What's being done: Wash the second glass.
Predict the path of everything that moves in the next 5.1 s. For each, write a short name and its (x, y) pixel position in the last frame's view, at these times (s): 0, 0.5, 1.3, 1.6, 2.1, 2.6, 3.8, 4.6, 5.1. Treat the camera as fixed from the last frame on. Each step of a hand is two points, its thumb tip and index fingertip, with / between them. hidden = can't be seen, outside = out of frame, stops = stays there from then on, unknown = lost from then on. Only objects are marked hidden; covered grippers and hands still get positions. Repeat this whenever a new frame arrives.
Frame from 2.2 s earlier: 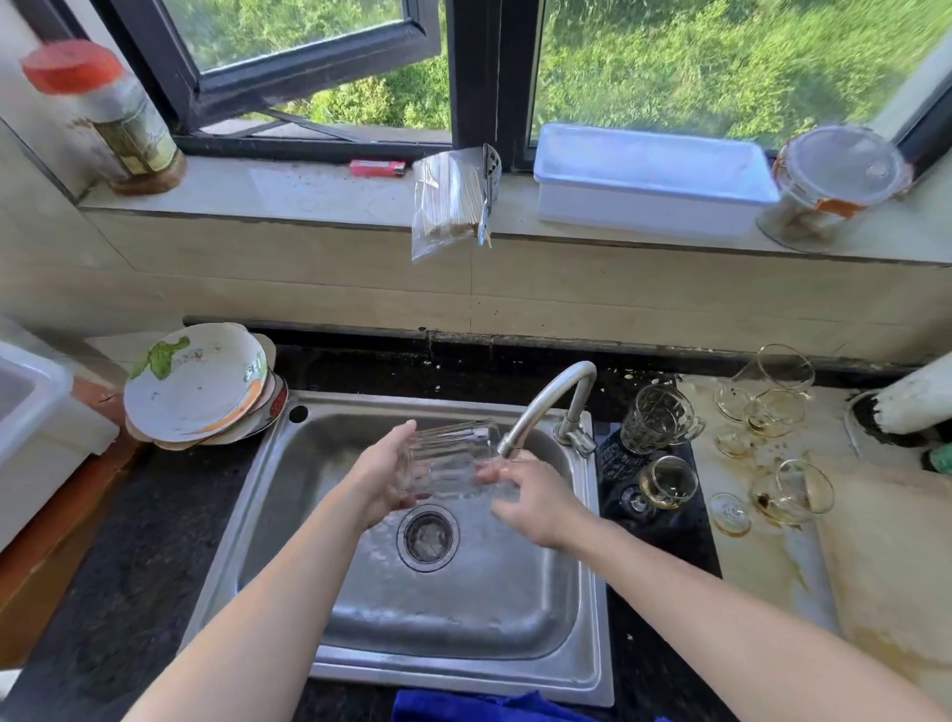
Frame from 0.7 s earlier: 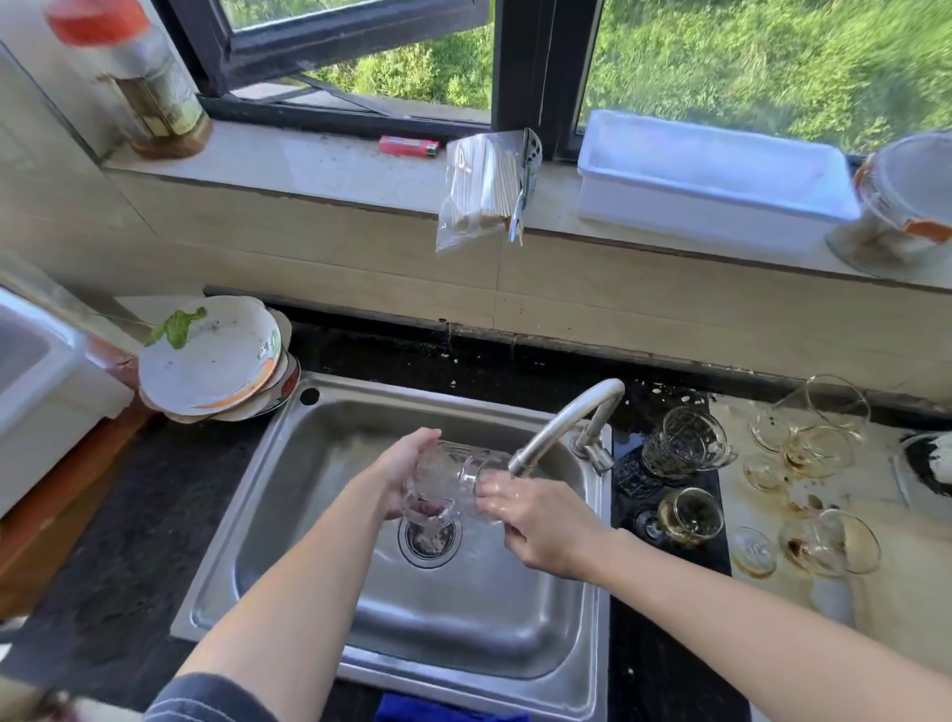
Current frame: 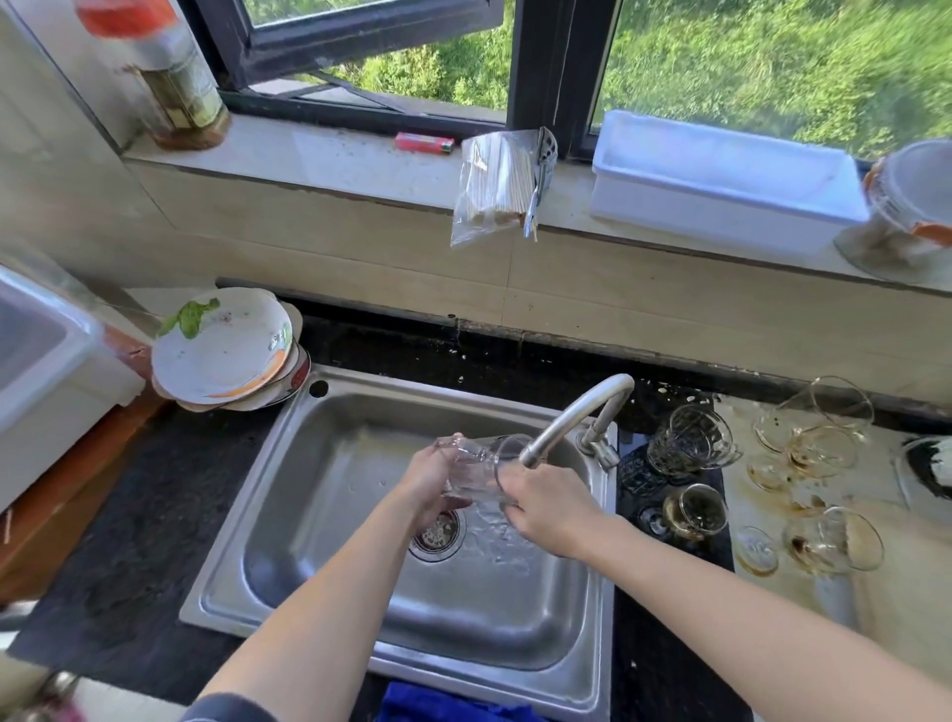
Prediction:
clear glass mug with handle: (485, 467) (467, 476) (462, 479) (461, 479) (467, 467) (467, 473) (483, 475) (490, 465) (515, 506)
left hand: (467, 448)/(475, 453) (444, 439)/(454, 440) (454, 439)/(460, 457) (458, 438)/(458, 454) (441, 424)/(451, 440) (452, 435)/(456, 457) (459, 437)/(474, 461) (444, 442)/(456, 452) (498, 427)/(519, 470)
right hand: (504, 491)/(504, 486) (505, 520)/(479, 510) (514, 518)/(487, 507) (520, 529)/(490, 513) (477, 512)/(474, 517) (487, 513)/(479, 493) (506, 474)/(503, 470) (512, 421)/(510, 433) (536, 466)/(553, 493)

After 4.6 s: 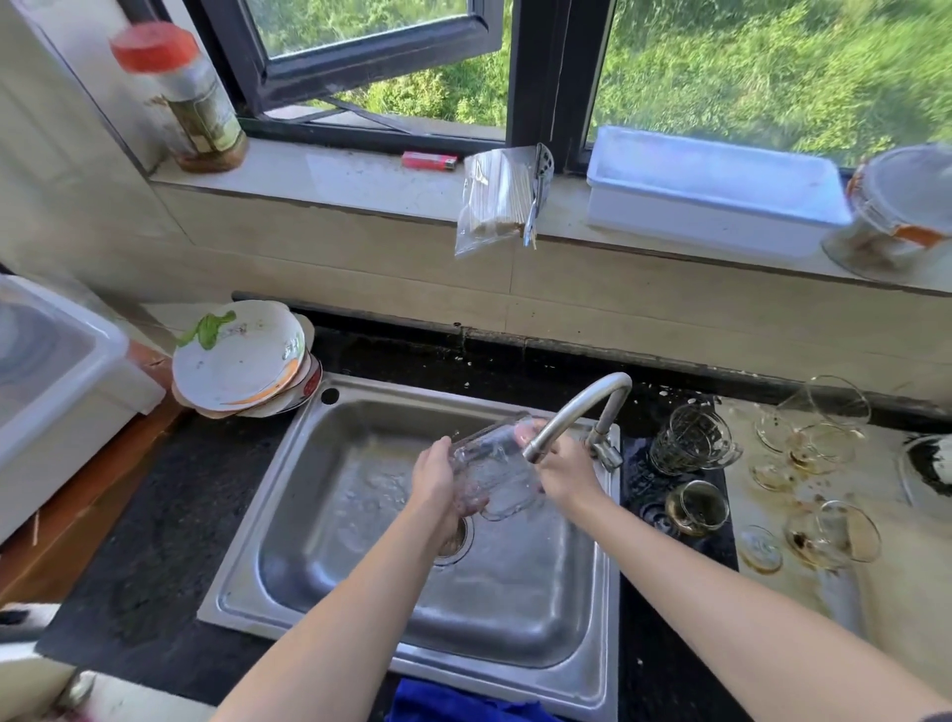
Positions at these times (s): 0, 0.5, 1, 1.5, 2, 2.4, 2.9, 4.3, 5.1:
clear glass mug with handle: (495, 464) (520, 503) (525, 496) (529, 493) (520, 484) (501, 469) (532, 481) (558, 482) (505, 496)
left hand: (452, 443)/(463, 453) (503, 428)/(523, 469) (520, 416)/(521, 443) (500, 416)/(509, 455) (484, 471)/(486, 453) (476, 467)/(483, 472) (494, 460)/(515, 445) (535, 513)/(555, 478) (481, 494)/(483, 500)
right hand: (516, 421)/(514, 433) (540, 464)/(557, 490) (541, 444)/(541, 464) (560, 448)/(570, 476) (556, 449)/(548, 475) (528, 465)/(512, 453) (560, 418)/(541, 446) (587, 413)/(570, 451) (508, 445)/(515, 462)

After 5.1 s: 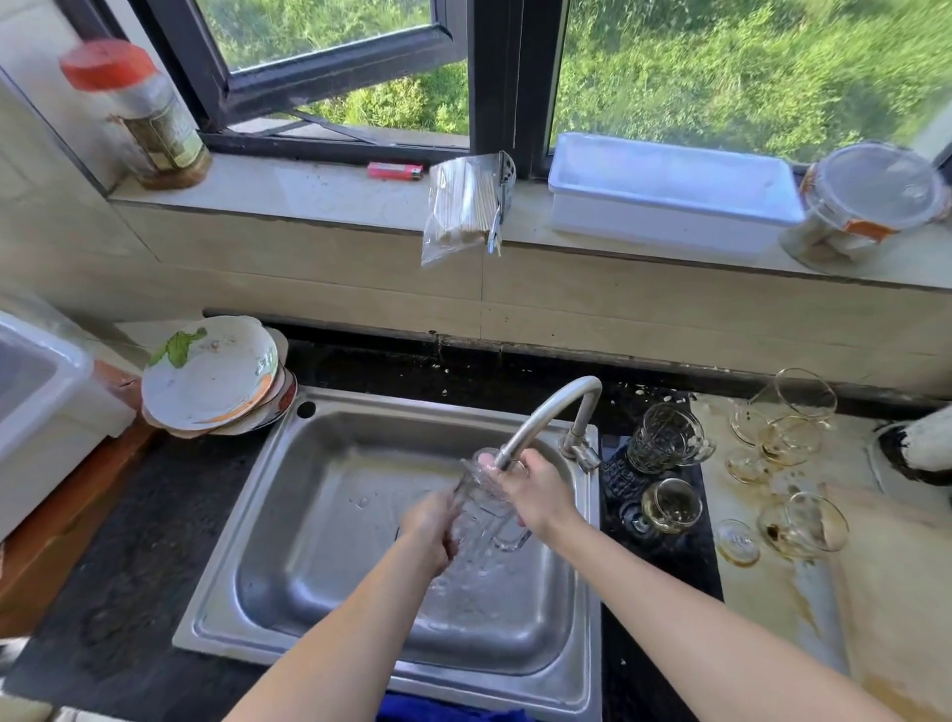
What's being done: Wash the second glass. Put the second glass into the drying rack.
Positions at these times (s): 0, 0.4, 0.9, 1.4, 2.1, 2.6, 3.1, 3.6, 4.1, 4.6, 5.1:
clear glass mug with handle: (480, 503) (477, 476) (510, 495) (500, 482) (493, 482) (479, 472) (494, 488) (502, 489) (765, 630) hidden hidden
left hand: (458, 502)/(460, 509) (444, 491)/(445, 494) (477, 472)/(491, 483) (460, 465)/(479, 460) (448, 472)/(456, 484) (444, 468)/(442, 483) (453, 488)/(466, 508) (464, 501)/(481, 503) (662, 565)/(657, 572) outside unknown
right hand: (480, 452)/(489, 468) (470, 477)/(494, 442) (523, 475)/(496, 521) (513, 450)/(496, 481) (479, 481)/(519, 442) (504, 431)/(487, 446) (489, 489)/(498, 516) (500, 515)/(541, 535) (752, 644)/outside unknown

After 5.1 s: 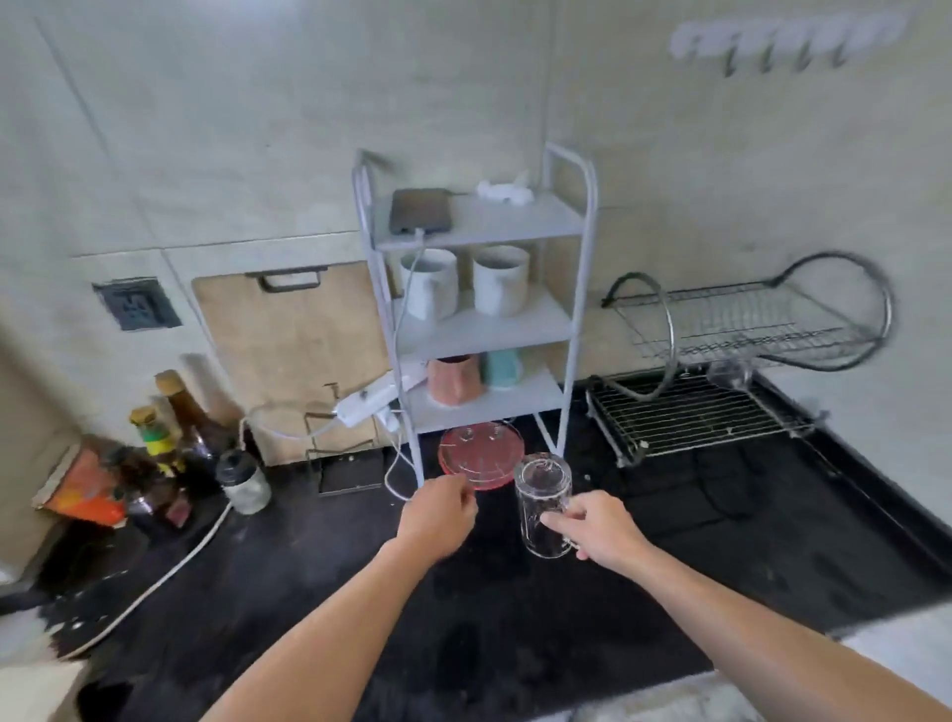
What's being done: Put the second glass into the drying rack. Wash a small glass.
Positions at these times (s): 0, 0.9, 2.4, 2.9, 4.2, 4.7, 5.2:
clear glass mug with handle: (544, 506) (784, 387) hidden hidden hidden hidden hidden
left hand: (468, 495)/(470, 506) (742, 354)/(727, 335) outside outside unknown
right hand: (542, 517)/(585, 530) (774, 390)/(802, 410) (454, 591)/(446, 571) outside unknown

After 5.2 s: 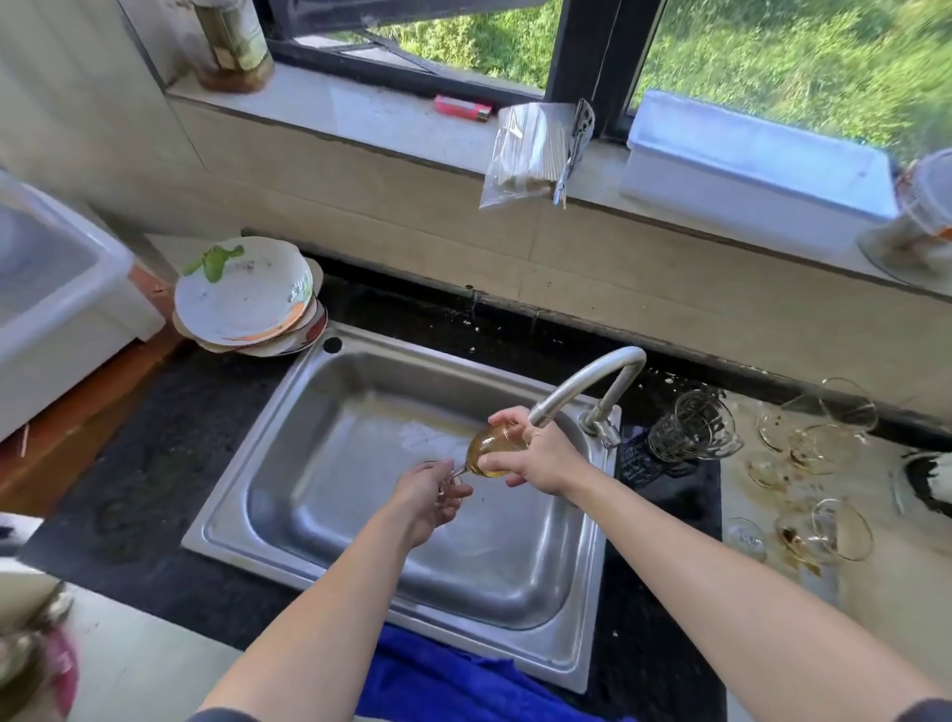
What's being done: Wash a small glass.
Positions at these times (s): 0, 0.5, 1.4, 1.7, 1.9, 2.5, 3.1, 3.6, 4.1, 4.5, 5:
left hand: (452, 465)/(454, 471) (462, 462)/(466, 473) (461, 452)/(467, 455) (468, 432)/(472, 436) (455, 421)/(464, 432) (471, 436)/(466, 441) (464, 431)/(459, 442) (464, 443)/(461, 462) (460, 439)/(456, 459) (459, 458)/(463, 476) (451, 436)/(456, 451)
right hand: (476, 460)/(489, 427) (483, 440)/(499, 437) (503, 451)/(506, 461) (518, 452)/(510, 433) (513, 466)/(499, 445) (501, 472)/(491, 452) (496, 474)/(492, 467) (489, 474)/(486, 470) (497, 482)/(488, 473) (487, 480)/(483, 462) (502, 418)/(515, 423)

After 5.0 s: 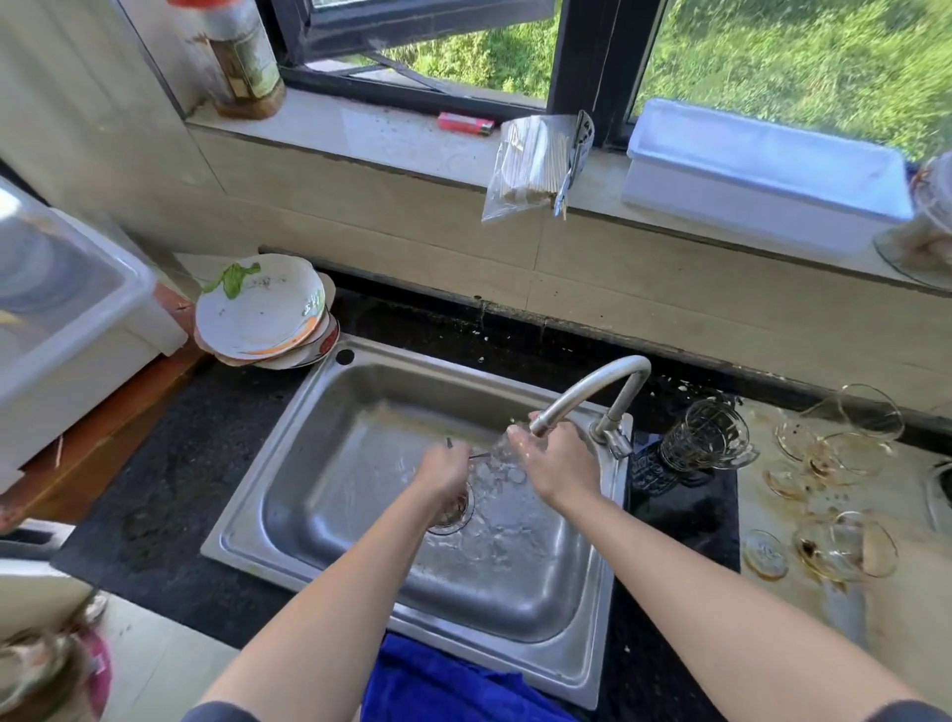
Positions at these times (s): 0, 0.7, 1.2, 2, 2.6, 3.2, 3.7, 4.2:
small stemmed glass: (507, 456) (513, 453) (511, 429) (523, 454) (551, 480) (594, 470) (574, 482) (506, 462)
left hand: (458, 446)/(463, 461) (457, 421)/(448, 441) (450, 426)/(451, 447) (487, 448)/(478, 455) (505, 432)/(511, 458) (538, 435)/(548, 432) (520, 439)/(525, 454) (480, 503)/(493, 509)
right hand: (507, 428)/(522, 432) (515, 422)/(516, 454) (541, 416)/(510, 421) (534, 438)/(533, 439) (540, 488)/(541, 446) (606, 443)/(594, 466) (583, 458)/(584, 460) (488, 466)/(500, 434)

